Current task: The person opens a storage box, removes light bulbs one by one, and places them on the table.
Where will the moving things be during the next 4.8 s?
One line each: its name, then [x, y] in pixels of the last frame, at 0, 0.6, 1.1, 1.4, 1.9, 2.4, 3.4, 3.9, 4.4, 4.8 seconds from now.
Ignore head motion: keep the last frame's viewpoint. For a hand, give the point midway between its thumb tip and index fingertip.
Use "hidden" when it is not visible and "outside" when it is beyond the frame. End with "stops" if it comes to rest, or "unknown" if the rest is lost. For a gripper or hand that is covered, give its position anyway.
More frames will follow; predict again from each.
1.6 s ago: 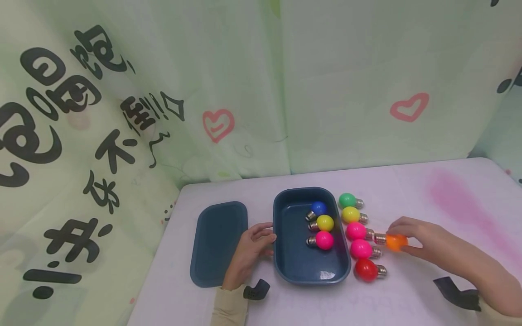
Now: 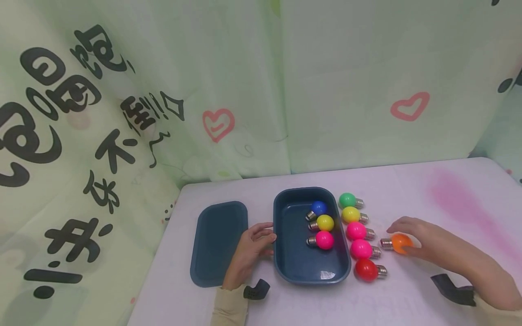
pink light bulb: [322, 240] [322, 240] [322, 240] [322, 240] [322, 240] [322, 241] [320, 243] [325, 236] [338, 226] [351, 223]
right hand: [398, 246] [370, 237] [353, 234] [344, 232] [331, 235] [324, 239] [324, 243] [330, 238] [343, 233] [357, 230]

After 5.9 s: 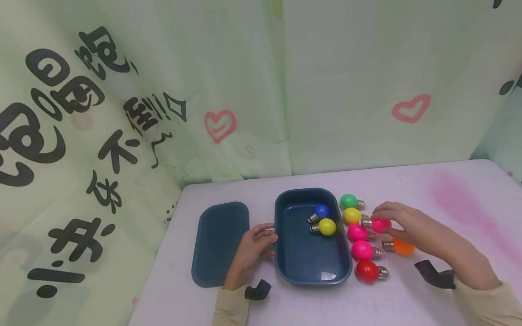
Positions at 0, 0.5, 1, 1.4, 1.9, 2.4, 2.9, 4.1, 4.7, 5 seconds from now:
pink light bulb: [378, 224] [384, 223] [388, 224] stops
right hand: [379, 232] [385, 231] [388, 231] [390, 231] [386, 228] [369, 223] [349, 223] [326, 228] stops

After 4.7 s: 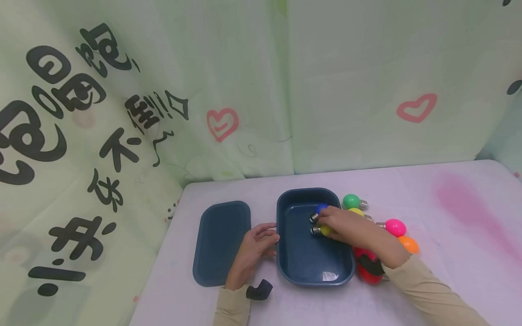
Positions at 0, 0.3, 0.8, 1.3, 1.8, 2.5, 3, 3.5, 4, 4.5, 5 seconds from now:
yellow light bulb: [325, 230] [325, 227] [332, 219] [349, 212] [365, 208] [380, 206] [384, 209] [386, 211] stops
right hand: [327, 231] [329, 230] [336, 223] [350, 218] [365, 215] [378, 214] [381, 216] [381, 216] [366, 215] [349, 215] [336, 210]

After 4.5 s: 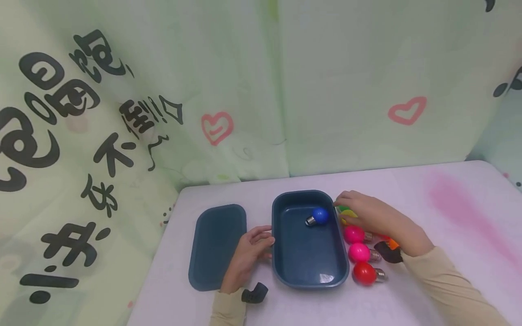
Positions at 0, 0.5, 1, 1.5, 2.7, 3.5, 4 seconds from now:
blue light bulb: [318, 216] [318, 216] [317, 216] [317, 218] [322, 217] [339, 220] [354, 230]
right hand: [344, 216] [330, 212] [320, 214] [320, 218] [327, 220] [344, 225] [360, 234]

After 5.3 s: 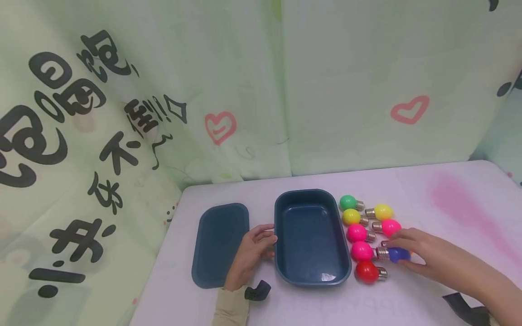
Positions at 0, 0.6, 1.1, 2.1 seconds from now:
blue light bulb: [396, 254] [400, 264] stops
right hand: [396, 261] [400, 271] [399, 271] [380, 247]

